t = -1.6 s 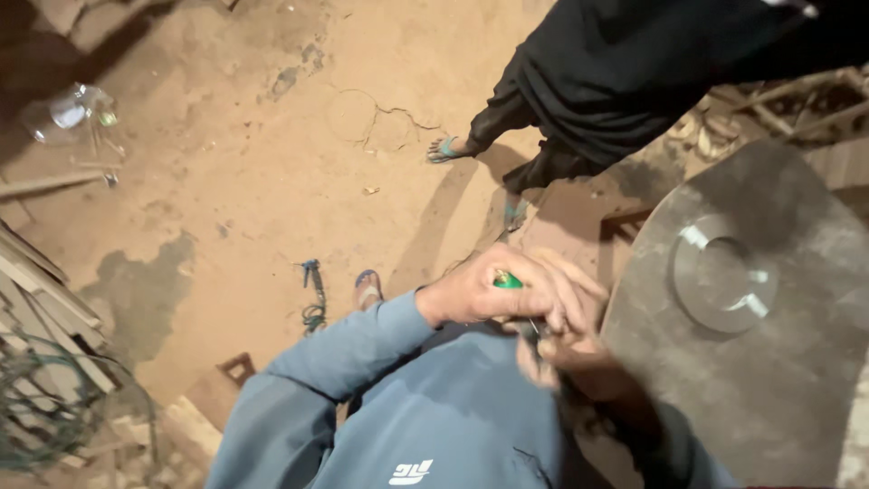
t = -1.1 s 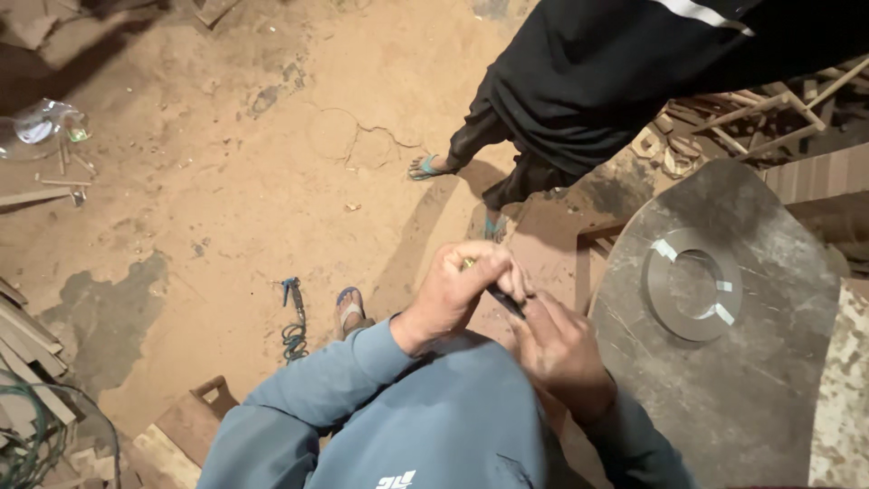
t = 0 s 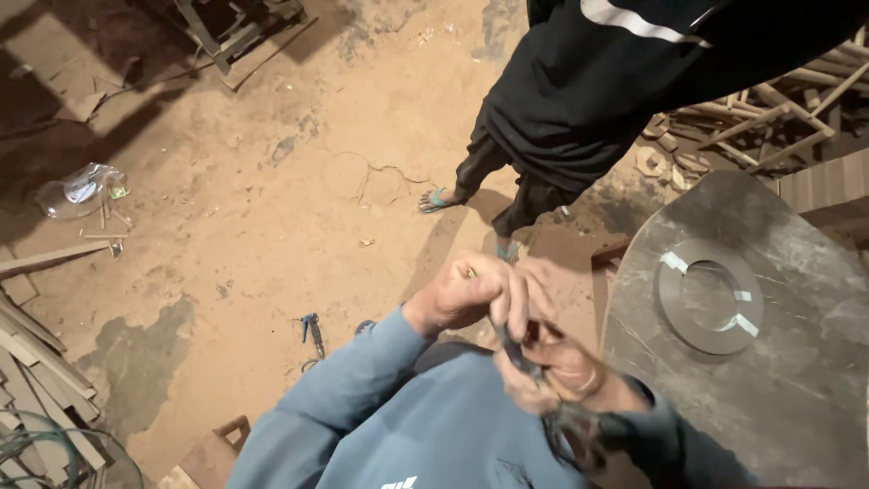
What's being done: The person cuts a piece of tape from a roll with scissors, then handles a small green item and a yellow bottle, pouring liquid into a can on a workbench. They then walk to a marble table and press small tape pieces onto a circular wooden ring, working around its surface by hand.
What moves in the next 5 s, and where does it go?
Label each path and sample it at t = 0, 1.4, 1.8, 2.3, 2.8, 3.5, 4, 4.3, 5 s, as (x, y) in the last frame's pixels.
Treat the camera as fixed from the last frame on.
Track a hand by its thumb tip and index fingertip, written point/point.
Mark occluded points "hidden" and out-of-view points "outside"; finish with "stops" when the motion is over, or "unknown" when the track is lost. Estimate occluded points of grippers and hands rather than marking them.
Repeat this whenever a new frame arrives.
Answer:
dark metal scissors: (540, 383) (522, 314) (556, 401) (548, 376) (684, 398) hidden hidden hidden hidden
green bottle cap with brass nozzle: (470, 272) (481, 273) (511, 309) (509, 277) (507, 250) (390, 179) (263, 121) (238, 5) outside
left hand: (488, 280)/(493, 314) (507, 269)/(539, 268) (545, 328)/(550, 351) (528, 270)/(555, 271) (500, 215)/(547, 209) (390, 157)/(423, 142) (266, 107)/(275, 99) (210, 24)/(227, 27) outside
right hand: (526, 340)/(501, 329) (530, 337)/(531, 303) (557, 372)/(517, 370) (553, 357)/(534, 389) (671, 401)/(680, 396) (603, 316)/(619, 309) (242, 111)/(226, 84) (223, 35)/(214, 14) outside

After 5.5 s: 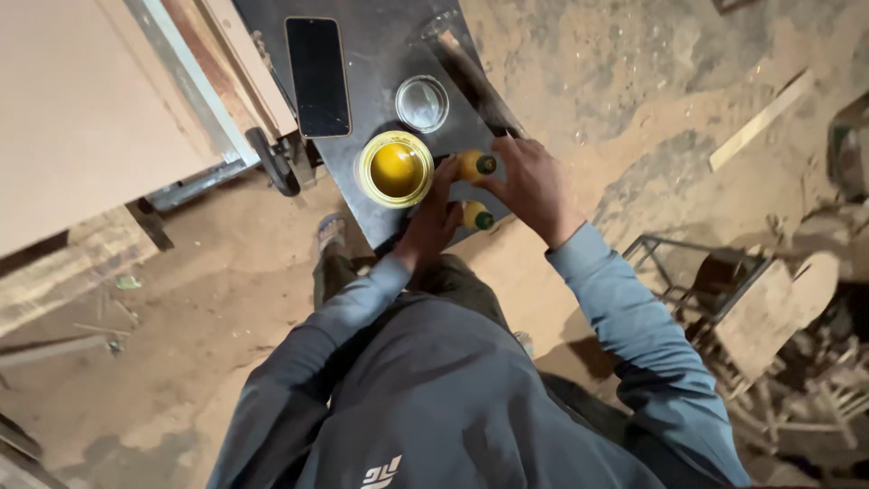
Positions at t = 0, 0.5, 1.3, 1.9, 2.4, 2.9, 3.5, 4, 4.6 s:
small plastic bottle of yellow glue: (470, 166) (480, 164) (559, 124) (601, 141) (595, 273) (602, 189) (579, 169) (578, 180) (565, 191)
small green nozzle cap: (486, 164) (515, 140) (570, 94) hidden hidden hidden hidden (600, 159) (582, 158)
left hand: (463, 203)/(457, 156) (488, 160)/(494, 136) (560, 117)/(548, 105) (590, 136)/(585, 108) (556, 275)/(590, 256) (577, 179)/(578, 154) (566, 176)/(551, 140) (550, 178)/(540, 143) (545, 188)/(529, 157)
right hand: (478, 180)/(497, 147) (477, 168)/(487, 150) (542, 88)/(575, 92) (609, 94)/(623, 98) (643, 236)/(638, 227) (598, 149)/(626, 151) (617, 155)/(623, 141) (602, 174)/(617, 149) (579, 185)/(578, 153)

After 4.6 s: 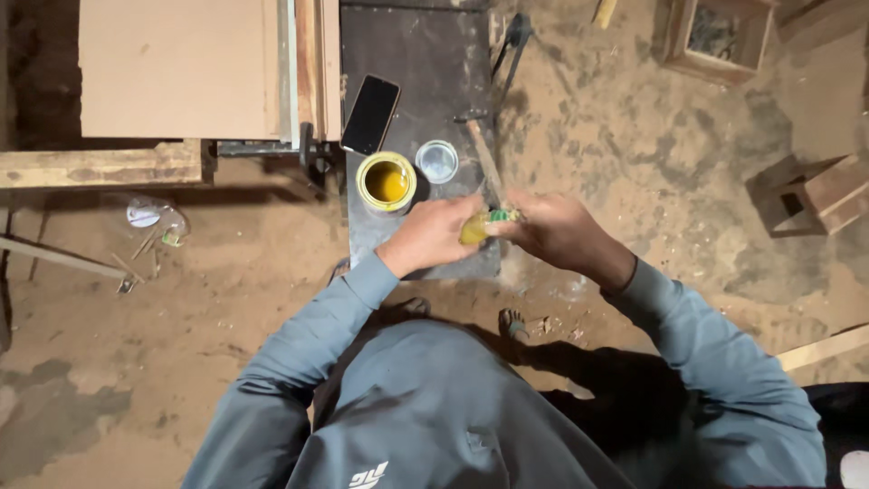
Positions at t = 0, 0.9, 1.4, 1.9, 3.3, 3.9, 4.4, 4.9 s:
green bottle cap with brass nozzle: hidden hidden (384, 333) (343, 370) (369, 349) (388, 355) (359, 356) (370, 351)
small plastic bottle of yellow glue: (474, 230) (390, 256) (378, 352) (348, 369) (351, 361) (366, 361) (358, 353) (350, 364)
small green nozzle cap: (500, 215) (459, 216) (443, 224) stops
left hand: (481, 245)/(475, 215) (422, 268)/(402, 239) (394, 379)/(399, 313) (362, 412)/(373, 355) (367, 392)/(372, 328) (383, 369)/(365, 336) (374, 370)/(370, 329) (373, 383)/(371, 338)
right hand: (492, 235)/(498, 210) (459, 217)/(478, 211) (371, 336)/(374, 322) (355, 383)/(341, 349) (375, 370)/(394, 346) (362, 354)/(389, 342) (341, 370)/(326, 336) (348, 364)/(369, 336)

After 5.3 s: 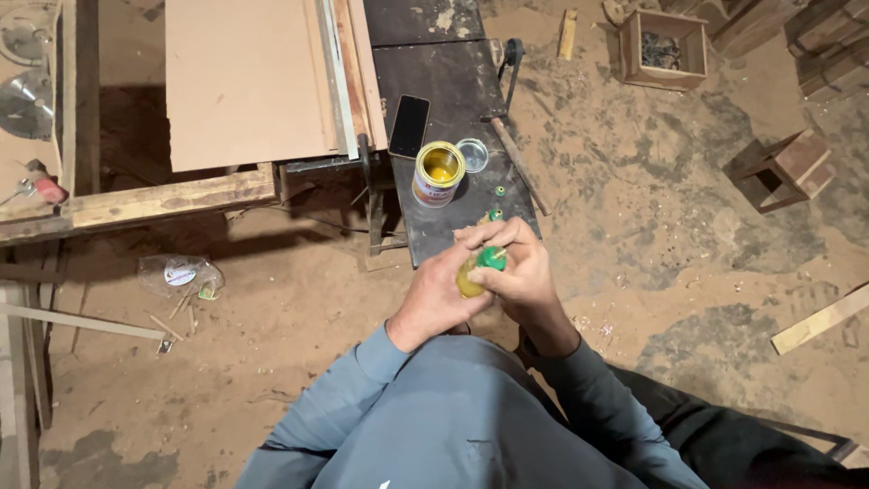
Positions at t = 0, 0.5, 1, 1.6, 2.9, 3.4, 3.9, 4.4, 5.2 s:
green bottle cap with brass nozzle: (492, 259) (488, 270) (483, 267) (477, 289) hidden (448, 249) (452, 224) stops
small plastic bottle of yellow glue: (471, 278) (471, 286) (469, 286) (454, 311) (472, 268) (443, 261) (451, 234) stops
worn yellow bottle with green cap: (492, 217) (492, 217) (492, 217) (492, 217) (492, 217) (492, 217) (489, 232) (521, 222) (493, 239)
left hand: (493, 290)/(489, 243) (493, 300)/(485, 266) (489, 308)/(490, 263) (448, 342)/(481, 327) (488, 296)/(490, 267) (467, 271)/(449, 251) (478, 242)/(451, 222) (459, 259)/(433, 221) (483, 259)/(477, 228)
right hand: (476, 274)/(491, 244) (484, 287)/(474, 255) (500, 278)/(482, 249) (488, 308)/(480, 278) (481, 266)/(493, 246) (509, 254)/(509, 246) (476, 242)/(486, 218) (502, 242)/(518, 230) (490, 236)/(514, 227)

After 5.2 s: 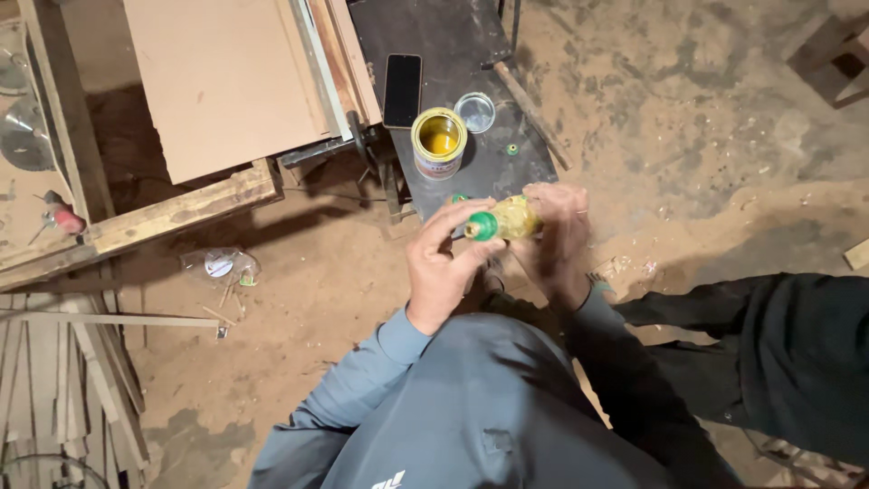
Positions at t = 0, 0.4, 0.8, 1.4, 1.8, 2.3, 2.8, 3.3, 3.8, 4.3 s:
worn yellow bottle with green cap: (505, 220) (509, 224) (504, 217) (531, 202) (524, 177) stops
round metal can lid: (474, 113) (474, 113) (474, 113) (474, 113) (474, 113) (474, 115) (453, 83) (444, 128) (443, 134) (454, 134)
left hand: (497, 244)/(486, 211) (506, 255)/(491, 220) (488, 249)/(483, 219) (496, 242)/(492, 213) (418, 205)/(403, 222) (456, 198)/(400, 150) (463, 189)/(425, 120) (449, 131)/(438, 110) (464, 134)/(444, 106) (462, 135)/(446, 111)
right hand: (504, 211)/(529, 202) (489, 215)/(514, 197) (495, 217)/(529, 191) (517, 220)/(518, 198) (523, 200)/(528, 173) (489, 145)/(458, 104) (458, 112)/(480, 82) (453, 171)/(456, 124) (453, 171)/(449, 116) (466, 168)/(458, 118)

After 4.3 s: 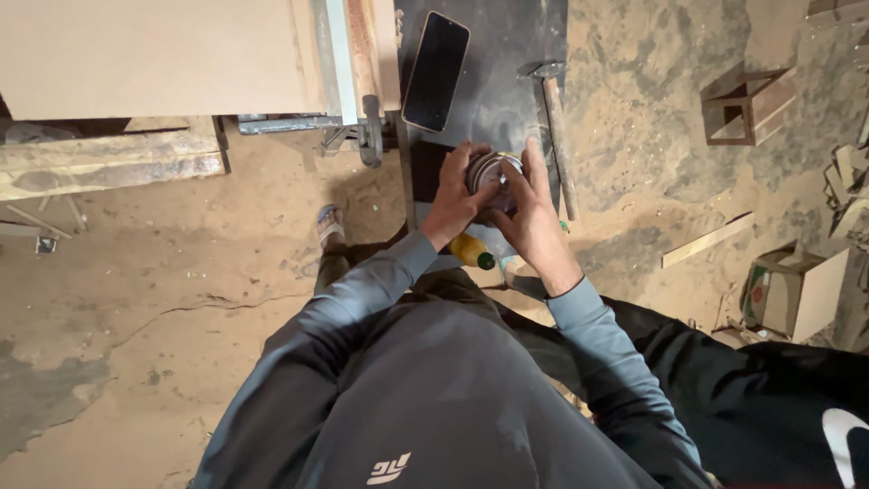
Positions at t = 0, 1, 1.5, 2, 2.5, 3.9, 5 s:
left hand: (501, 179)/(490, 140) (463, 74)/outside (465, 69)/outside (458, 82)/outside (446, 107)/(422, 32) (420, 78)/(432, 20) (398, 82)/(412, 18)
right hand: (492, 215)/(504, 160) (526, 270)/(535, 282) (539, 286)/(548, 295) (548, 287)/(554, 293) (530, 296)/(534, 293) (517, 315)/(523, 315) (456, 375)/(460, 370)

